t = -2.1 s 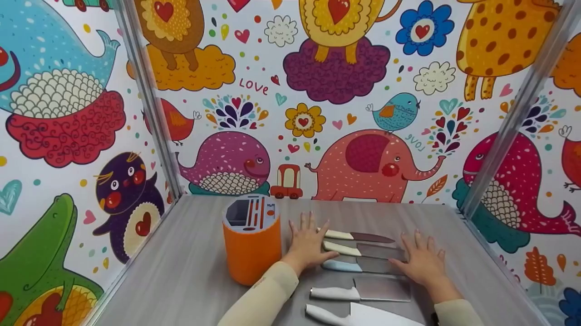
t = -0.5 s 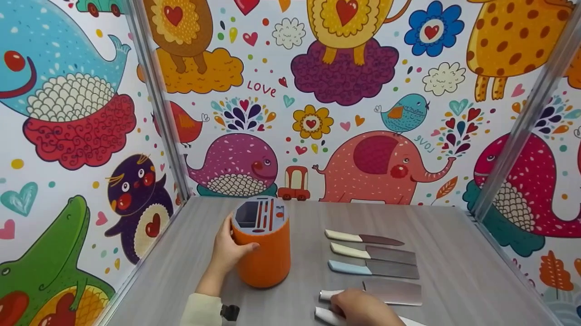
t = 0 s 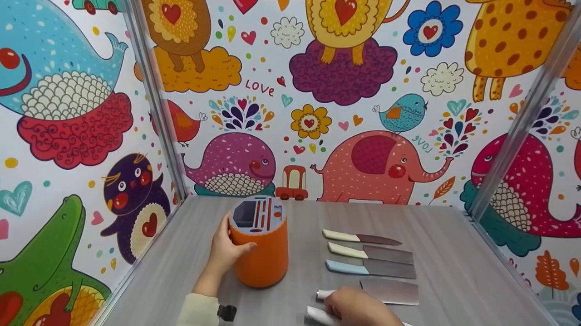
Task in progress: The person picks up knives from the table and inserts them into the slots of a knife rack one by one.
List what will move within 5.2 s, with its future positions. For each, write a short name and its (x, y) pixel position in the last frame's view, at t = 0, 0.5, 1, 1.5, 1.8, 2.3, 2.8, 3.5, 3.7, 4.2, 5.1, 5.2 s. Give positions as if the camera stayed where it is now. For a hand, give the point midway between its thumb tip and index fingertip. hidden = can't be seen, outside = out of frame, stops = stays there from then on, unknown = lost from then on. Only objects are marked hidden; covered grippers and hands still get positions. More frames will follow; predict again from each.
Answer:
white-handled pointed chef's knife: (358, 321) (354, 293) (347, 276) (330, 284) (323, 289) (319, 293) (295, 256) (269, 199) (265, 190) (253, 169) (262, 183) (263, 187)
right hand: outside (342, 294) (344, 270) (326, 281) (319, 289) (319, 288) (322, 258) (288, 249) (279, 250) stops

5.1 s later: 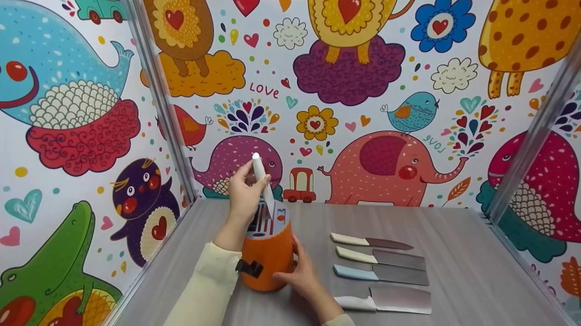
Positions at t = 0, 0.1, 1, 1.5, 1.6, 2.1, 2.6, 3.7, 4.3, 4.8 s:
white-handled pointed chef's knife: (265, 187) (266, 191) (271, 198) stops
white-handled cleaver: (380, 300) (380, 300) (380, 300) (380, 300) (380, 300) (380, 300) (380, 300) (379, 303) (380, 302) (365, 292)
left hand: (262, 171) (264, 174) (274, 191) (253, 201) (249, 213) (241, 234) (247, 242) stops
right hand: (281, 255) (281, 255) (281, 255) (281, 255) (282, 255) (282, 256) (283, 260) (345, 307) (354, 308) (343, 295)

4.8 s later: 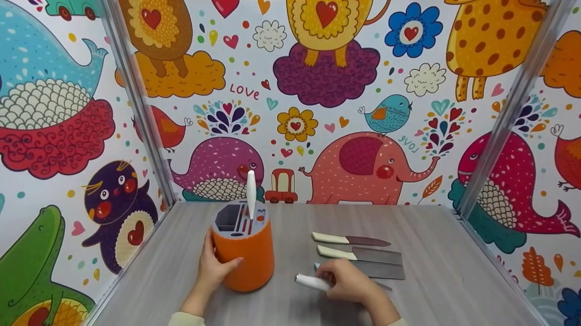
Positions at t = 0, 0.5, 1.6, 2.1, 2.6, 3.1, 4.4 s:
white-handled cleaver: (343, 286) (335, 263) (327, 264) (318, 268) (312, 265) (311, 264) (248, 249)
left hand: (228, 243) (228, 243) (266, 222) (312, 241) (319, 245) (319, 244) (240, 219)
right hand: (323, 292) (333, 257) (326, 253) (316, 255) (313, 253) (313, 252) (287, 251)

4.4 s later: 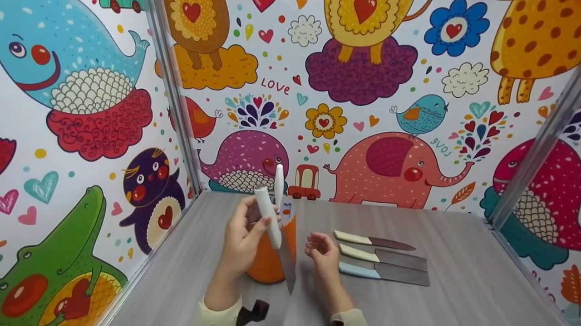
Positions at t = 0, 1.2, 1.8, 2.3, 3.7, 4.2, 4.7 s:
white-handled cleaver: (277, 241) (265, 194) (270, 180) (274, 189) (275, 198) stops
left hand: (270, 211) (260, 176) (271, 159) (277, 172) (261, 197) (250, 224) (253, 230)
right hand: (309, 246) (286, 243) (287, 243) (288, 242) (285, 243) (286, 244) (288, 248)

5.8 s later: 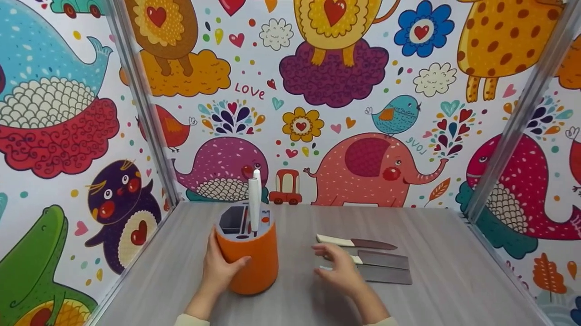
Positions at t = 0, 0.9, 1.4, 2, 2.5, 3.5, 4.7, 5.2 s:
blue-handled knife: (369, 273) (364, 274) (364, 278) (365, 277) (363, 281) (345, 267) (328, 256) (319, 260)
left hand: (233, 240) (232, 240) (232, 242) (232, 242) (232, 242) (232, 243) (223, 231) (279, 230)
right hand: (312, 263) (348, 278) (350, 278) (350, 279) (348, 281) (332, 265) (323, 250) (314, 254)

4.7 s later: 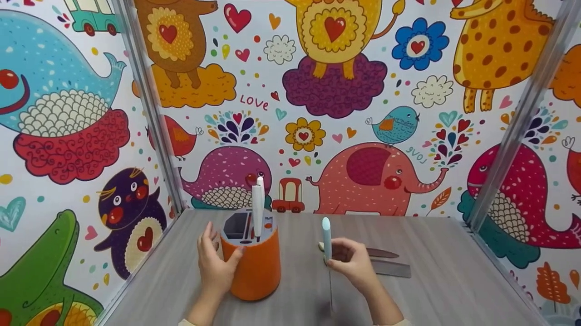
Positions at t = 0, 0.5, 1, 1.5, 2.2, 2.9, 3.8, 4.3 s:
blue-handled knife: (329, 261) (320, 264) (318, 264) (313, 265) (312, 263) (301, 256) (265, 244) (219, 237)
left hand: (226, 236) (281, 235) (317, 240) (321, 249) (318, 246) (306, 242) (271, 233) (211, 223)
right hand: (324, 256) (316, 259) (313, 258) (309, 260) (309, 257) (331, 237) (279, 259) (273, 259)

